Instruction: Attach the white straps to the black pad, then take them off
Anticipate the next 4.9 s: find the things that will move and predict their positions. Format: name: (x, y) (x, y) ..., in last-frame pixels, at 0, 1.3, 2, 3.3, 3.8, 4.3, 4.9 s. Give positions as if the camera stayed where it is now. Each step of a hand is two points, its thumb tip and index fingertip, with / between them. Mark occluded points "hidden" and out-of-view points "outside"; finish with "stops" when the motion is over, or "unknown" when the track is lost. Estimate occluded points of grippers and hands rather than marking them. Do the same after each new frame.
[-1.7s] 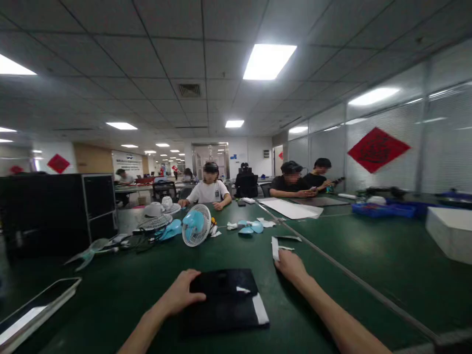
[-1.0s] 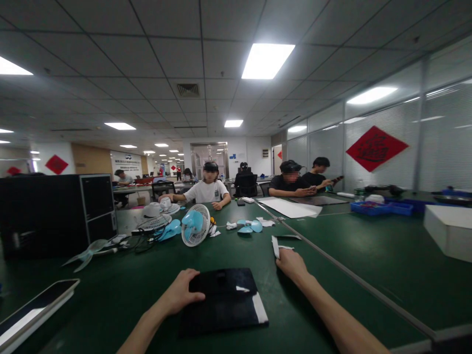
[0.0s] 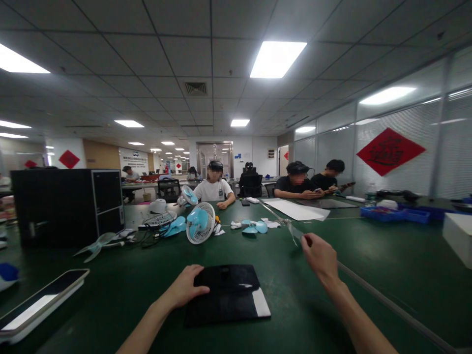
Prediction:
white joined straps: (291, 230) (223, 293) (222, 298) stops
left hand: (208, 289)/(205, 268) (207, 292)/(194, 304) (208, 298)/(193, 306) (208, 299)/(225, 306) (213, 299)/(225, 305) (214, 300)/(224, 306) (218, 300)/(220, 307)
right hand: (303, 237)/(302, 240) (261, 289)/(262, 290) (259, 294)/(258, 295) (236, 304)/(222, 309) (232, 330)/(220, 321) (232, 334)/(221, 327) (224, 311)/(223, 314)

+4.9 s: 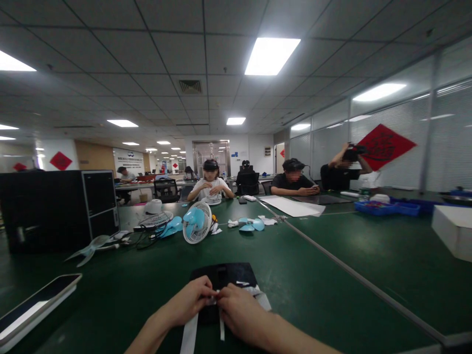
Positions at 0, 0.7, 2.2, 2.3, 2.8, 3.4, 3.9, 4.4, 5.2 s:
black rectangular pad: (223, 288) (223, 288) (220, 291) (221, 290) (301, 265) (337, 279) (341, 279) stops
white joined straps: (219, 297) (219, 298) (218, 297) (219, 296) (291, 254) (327, 270) (328, 270) (329, 270) (286, 223)
left hand: (214, 299)/(217, 307) (210, 301)/(215, 307) (177, 276)/(177, 280) (175, 276)/(175, 280) (168, 277)/(168, 280) (163, 273)/(162, 278) stops
right hand: (221, 311)/(220, 313) (225, 300)/(224, 306) (221, 276)/(219, 268) (221, 274)/(220, 267) (303, 246)/(303, 247) (346, 260)/(353, 267) (357, 290)/(363, 294) (355, 291)/(351, 291) (295, 237)/(293, 239)

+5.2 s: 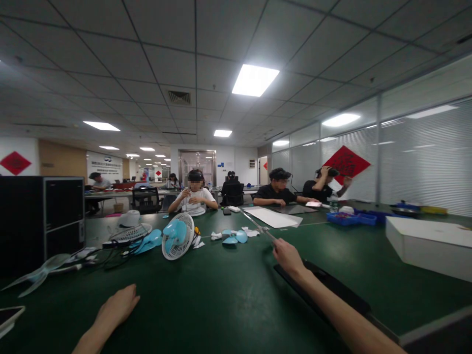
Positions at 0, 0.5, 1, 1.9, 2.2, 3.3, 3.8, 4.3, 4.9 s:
black rectangular pad: (316, 288) (316, 288) (315, 289) (213, 304) (206, 303) stops
white joined straps: (267, 234) (264, 260) (261, 258) (261, 258) (261, 258) (261, 256) (269, 245) (255, 236) (201, 286)
left hand: (135, 296)/(134, 300) (136, 296)/(134, 301) (136, 297)/(135, 301) (161, 283)/(160, 284) (175, 291)/(172, 277) (182, 299)/(178, 281) (182, 298)/(178, 281) (178, 281)/(177, 271) (188, 287)/(187, 294)
right hand: (275, 248)/(274, 250) (276, 260)/(278, 254) (317, 269)/(321, 277) (209, 281)/(209, 278) (202, 282)/(202, 279) (257, 269)/(260, 266) (276, 256)/(275, 259) (268, 242)/(266, 246) (236, 280)/(235, 282)

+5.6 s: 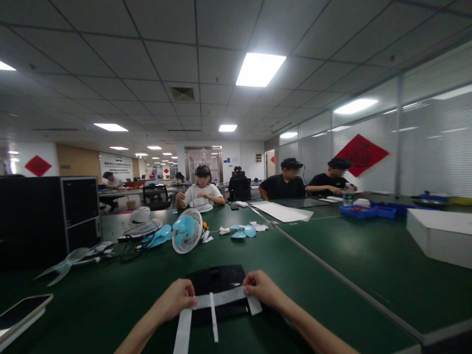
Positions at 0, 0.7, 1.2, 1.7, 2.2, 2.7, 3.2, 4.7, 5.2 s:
left hand: (196, 301)/(195, 299) (197, 299)/(196, 299) (197, 300)/(196, 299) (200, 301)/(215, 303) (202, 299)/(212, 308) (203, 300)/(213, 307) (208, 299)/(212, 310) (181, 299)/(178, 300) (148, 283)/(147, 289)
right hand: (248, 292)/(243, 289) (247, 291)/(242, 290) (247, 291)/(242, 289) (245, 287)/(240, 286) (219, 317)/(208, 314) (222, 330)/(210, 326) (219, 323)/(209, 318) (244, 287)/(239, 289) (217, 277)/(213, 272)

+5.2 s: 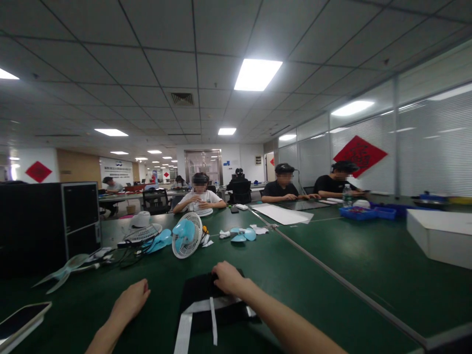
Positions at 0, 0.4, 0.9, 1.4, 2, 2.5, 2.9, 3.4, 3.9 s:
black rectangular pad: (215, 299) (228, 293) (307, 273) (324, 286) (332, 287) stops
white joined straps: (212, 304) (220, 290) (301, 261) (315, 274) (316, 275) (315, 272) (289, 237) (274, 227) hidden
right hand: (217, 282)/(213, 277) (230, 269)/(229, 266) (317, 257)/(317, 259) (334, 270)/(335, 276) (337, 294)/(343, 300) (339, 290)/(339, 281) (311, 254)/(307, 246) (281, 240)/(276, 234) unknown

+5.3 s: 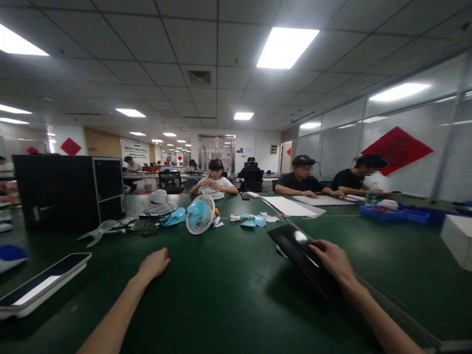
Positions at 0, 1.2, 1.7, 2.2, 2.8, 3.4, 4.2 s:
black rectangular pad: (304, 260) (221, 283) (221, 284) (222, 283) (222, 282) stops
white joined straps: (281, 251) (281, 251) (280, 237) (285, 238) (286, 235) (274, 212) (221, 247)
left hand: (168, 259)/(165, 261) (202, 274)/(204, 257) (209, 279)/(208, 258) (208, 279)/(208, 258) (209, 277)/(208, 257) (208, 268)/(206, 252) (201, 245)/(200, 253)
right hand: (311, 245)/(310, 244) (221, 265)/(219, 260) (275, 249)/(279, 240) (283, 249)/(281, 247) (292, 245)/(289, 246) (284, 224)/(280, 225) (250, 253)/(248, 253)

